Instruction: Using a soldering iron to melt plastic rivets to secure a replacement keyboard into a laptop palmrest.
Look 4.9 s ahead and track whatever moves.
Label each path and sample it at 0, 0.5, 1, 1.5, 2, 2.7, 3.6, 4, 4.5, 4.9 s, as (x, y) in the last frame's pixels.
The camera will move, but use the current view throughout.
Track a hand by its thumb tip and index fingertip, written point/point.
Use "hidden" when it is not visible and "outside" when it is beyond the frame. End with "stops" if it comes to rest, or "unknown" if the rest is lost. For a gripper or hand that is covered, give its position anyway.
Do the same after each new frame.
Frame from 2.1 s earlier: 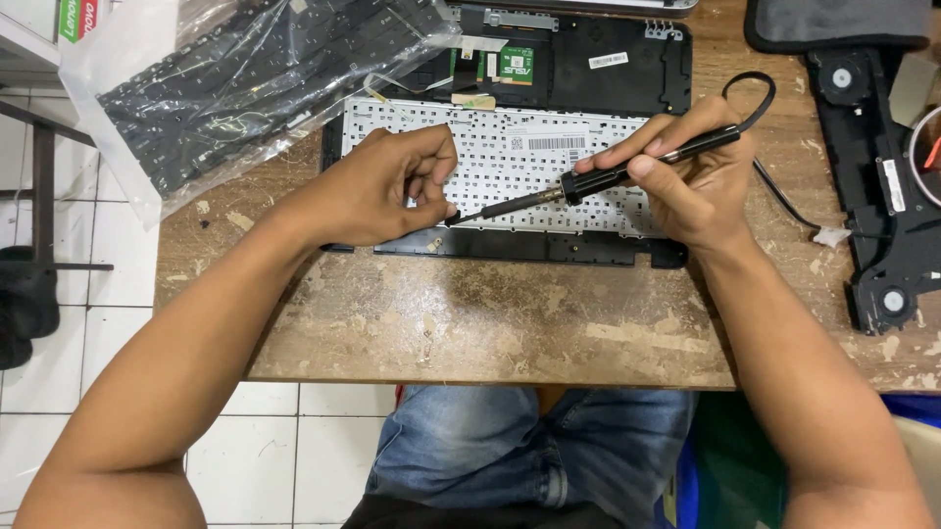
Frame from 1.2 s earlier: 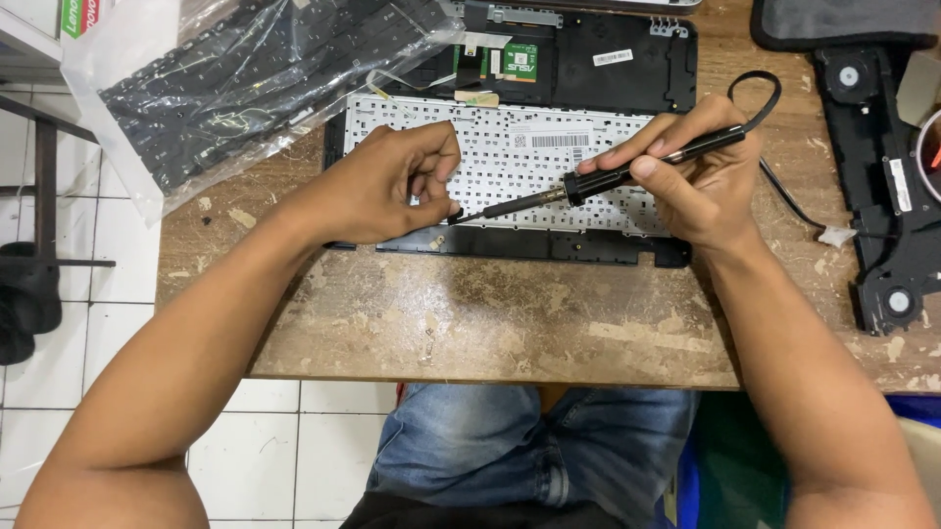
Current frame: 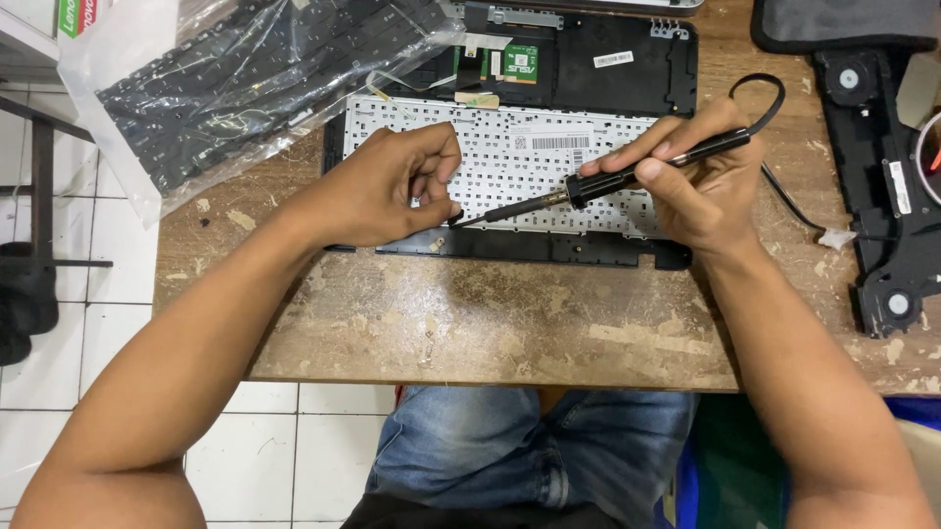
small black plastic piece: (454, 217) (455, 217) (457, 216) (456, 216) (456, 218) (452, 214) (450, 216) (452, 213) (460, 196) (458, 193)
left hand: (447, 213)/(441, 193) (448, 213)/(442, 193) (448, 211)/(441, 193) (451, 213)/(440, 191) (449, 214)/(438, 192) (448, 212)/(435, 192) (444, 215)/(434, 196) (446, 212)/(433, 194) (452, 208)/(456, 201) (436, 213)/(449, 211)

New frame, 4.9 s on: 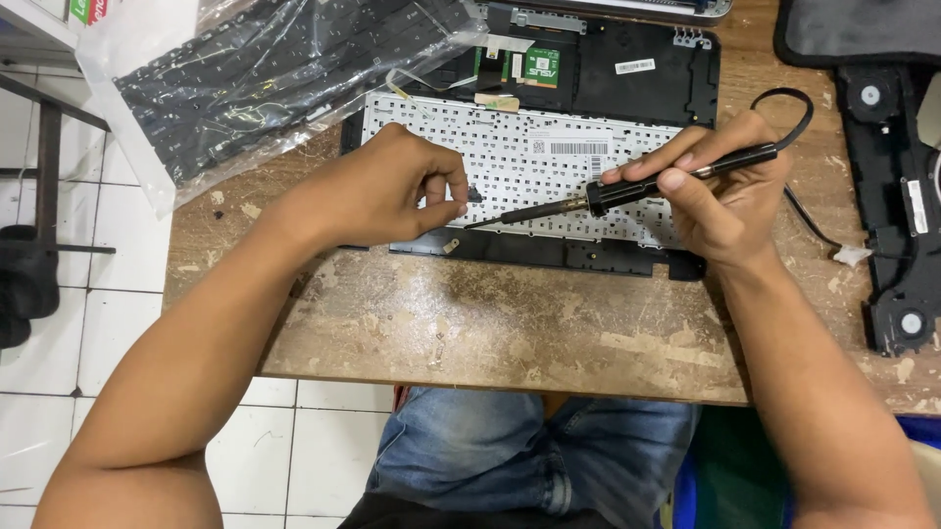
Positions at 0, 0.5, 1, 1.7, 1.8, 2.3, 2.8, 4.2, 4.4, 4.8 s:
black soldering iron: (619, 194) (619, 197) (620, 203) (638, 193) (649, 188) (677, 171) (661, 165) (774, 157) (808, 154) (819, 142)
left hand: (451, 214)/(464, 213) (454, 221)/(461, 222) (452, 228)/(463, 225) (462, 229)/(464, 227) (463, 233)/(466, 231) (463, 230)/(466, 230) (464, 206)/(464, 206) (555, 246)/(559, 241) (613, 261)/(631, 240) (637, 274)/(631, 273)
right hand: (664, 172)/(685, 168) (661, 176)/(683, 174) (662, 185)/(685, 186) (686, 171)/(707, 166) (701, 161)/(728, 160) (736, 136)/(755, 136) (716, 123)/(727, 127) (810, 94)/(822, 106) (849, 95)/(856, 105) (849, 81)/(854, 94)

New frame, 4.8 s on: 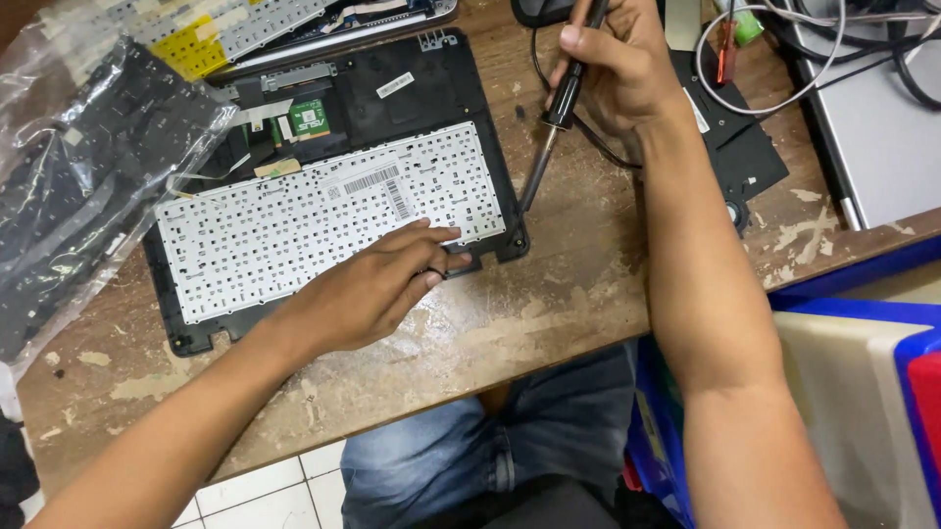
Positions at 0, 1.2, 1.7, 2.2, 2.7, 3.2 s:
black soldering iron: (566, 97) (556, 84) (542, 87) (527, 90) (538, 90) (540, 100)
left hand: (437, 282)/(443, 279) (455, 277)/(466, 275) (455, 289)/(463, 275) (465, 286)/(467, 279) (467, 294)/(468, 280) (452, 283)/(463, 271)

